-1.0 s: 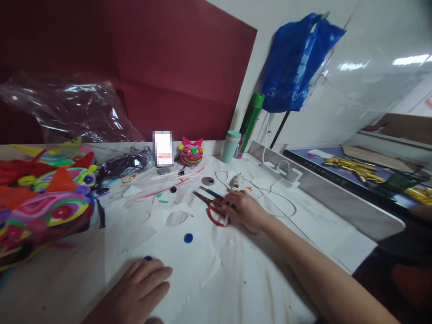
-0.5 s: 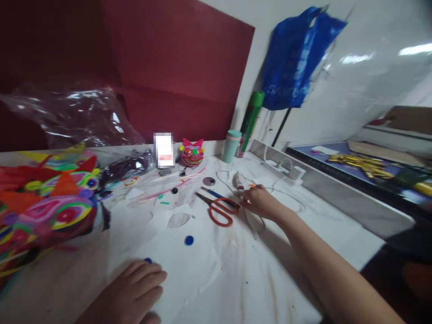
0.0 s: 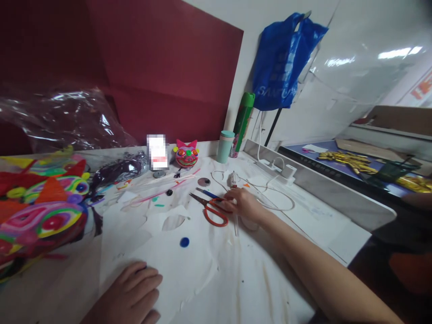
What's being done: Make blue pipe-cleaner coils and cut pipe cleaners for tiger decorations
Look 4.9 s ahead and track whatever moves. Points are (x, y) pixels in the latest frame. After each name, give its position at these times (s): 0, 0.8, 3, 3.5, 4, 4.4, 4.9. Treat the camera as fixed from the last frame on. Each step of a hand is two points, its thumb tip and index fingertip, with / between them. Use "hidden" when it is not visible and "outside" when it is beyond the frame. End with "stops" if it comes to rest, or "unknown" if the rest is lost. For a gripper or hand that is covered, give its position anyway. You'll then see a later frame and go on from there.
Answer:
pink pipe-cleaner tiger head with green nose: (186, 155) (186, 155) (186, 155) (183, 154) (189, 133) (157, 153) (58, 195)
red-handled scissors: (211, 209) (222, 188) (213, 177) stops
right hand: (224, 201)/(225, 202) (224, 193)/(222, 189) (222, 174)/(220, 176) (179, 162)/(191, 147) (192, 138)/(194, 128) (158, 189)/(183, 117) (80, 248)/(110, 145)

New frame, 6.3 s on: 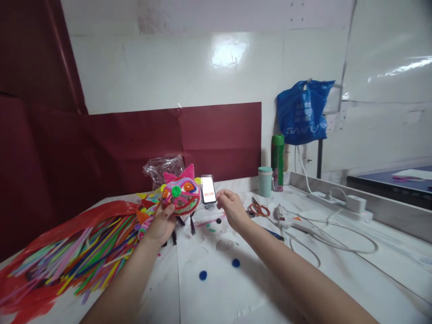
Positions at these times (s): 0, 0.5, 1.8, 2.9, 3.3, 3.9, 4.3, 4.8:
pink pipe-cleaner tiger head with green nose: (181, 193) (188, 198) (205, 194) (211, 193) (205, 199) (205, 197) (208, 195) (208, 195)
left hand: (175, 202)/(174, 189) (178, 213)/(179, 192) (197, 212)/(197, 211) (180, 205)/(181, 202) (180, 202)/(181, 207) (189, 204)/(189, 202) (155, 195)/(155, 199) (127, 189)/(129, 201)
right hand: (219, 198)/(216, 198) (217, 188)/(213, 187) (209, 196)/(211, 192) (223, 196)/(215, 186) (217, 204)/(211, 188) (215, 201)/(212, 190) stops

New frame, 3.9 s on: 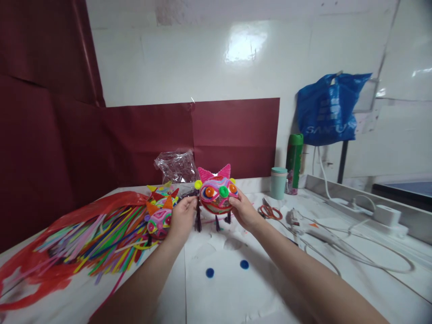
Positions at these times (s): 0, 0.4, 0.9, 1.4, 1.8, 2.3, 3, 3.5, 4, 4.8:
pink pipe-cleaner tiger head with green nose: (217, 193) (220, 192) (220, 192) (217, 195) (207, 197) (212, 205) (197, 193) (195, 192) (198, 195) (206, 200)
left hand: (200, 200)/(199, 198) (166, 188)/(165, 192) (140, 180)/(141, 191) (139, 177)/(126, 173) (202, 210)/(200, 189) (210, 218)/(203, 193) (193, 203)/(188, 185) (192, 202)/(188, 185) (193, 204)/(190, 189) (196, 209)/(196, 191)
right hand: (228, 198)/(224, 187) (228, 196)/(227, 186) (226, 199)/(226, 187) (223, 202)/(224, 190) (212, 208)/(214, 192) (231, 186)/(231, 190) (236, 193)/(235, 190) (232, 189)/(232, 194) (274, 171)/(274, 177) (225, 193)/(225, 192)

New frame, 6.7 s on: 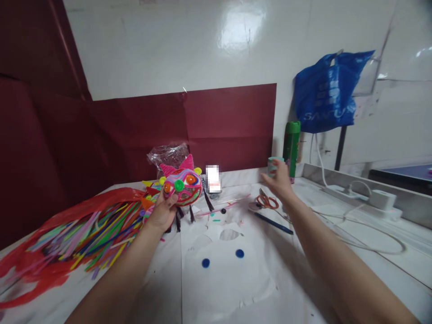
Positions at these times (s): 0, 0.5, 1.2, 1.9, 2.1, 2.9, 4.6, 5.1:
pink pipe-cleaner tiger head with green nose: (182, 185) (203, 191) (206, 189) (209, 186) (208, 187) (201, 195) hidden (233, 179)
left hand: (178, 194)/(173, 181) (193, 203)/(194, 188) (197, 199)/(198, 200) (183, 196)/(185, 202) (191, 200)/(193, 201) (201, 213)/(192, 189) (216, 268)/(219, 267) (216, 267)/(219, 264)
right hand: (253, 173)/(261, 161) (212, 204)/(208, 185) (212, 200)/(213, 185) (217, 195)/(215, 180) (215, 197)/(214, 182) (212, 213)/(208, 187) unknown

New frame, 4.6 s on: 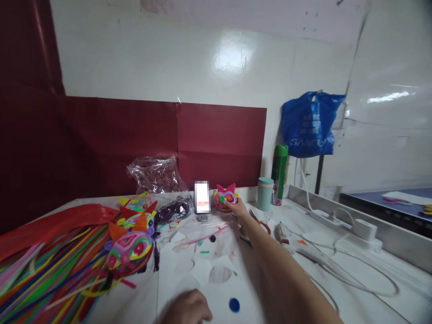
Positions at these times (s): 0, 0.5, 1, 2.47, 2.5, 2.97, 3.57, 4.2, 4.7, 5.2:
white hot glue gun: (286, 237) (286, 237) (286, 237) (286, 237) (286, 237) (286, 237) (286, 237) (305, 241) (300, 241) (269, 292)
blue pipe-cleaner coil: (234, 305) (234, 305) (234, 305) (237, 305) (237, 304) (233, 303) (238, 303) (238, 303) (240, 307) outside
left hand: outside outside outside outside outside outside outside outside (238, 310)/(243, 311) outside

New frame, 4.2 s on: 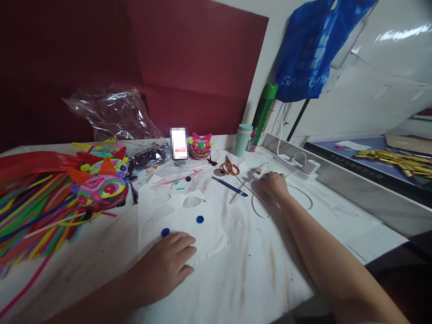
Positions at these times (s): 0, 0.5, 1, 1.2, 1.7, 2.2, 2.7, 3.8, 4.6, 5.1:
white hot glue gun: (261, 177) (255, 176) (224, 211) (228, 219) (222, 223) (222, 224) (220, 223) (237, 200) (239, 185) (239, 185)
blue pipe-cleaner coil: (200, 220) (201, 221) (195, 234) (194, 235) (195, 235) (195, 234) (195, 233) (195, 235) (195, 233) (195, 226)
left hand: (191, 264)/(199, 258) (198, 223)/(202, 223) (198, 250)/(198, 236) (198, 253)/(196, 244) (202, 253)/(196, 240) (196, 249)/(196, 240) (196, 248)/(196, 240) (197, 251)/(196, 242) (196, 249)/(195, 244) (196, 254)/(193, 252)
right hand: (262, 180)/(262, 179) (253, 173)/(248, 168) (224, 217)/(220, 226) (229, 227)/(227, 236) (223, 229)/(220, 225) (226, 233)/(220, 229) (224, 230)/(220, 233) (233, 210)/(227, 212) (238, 195)/(238, 196) (196, 226)/(195, 227)

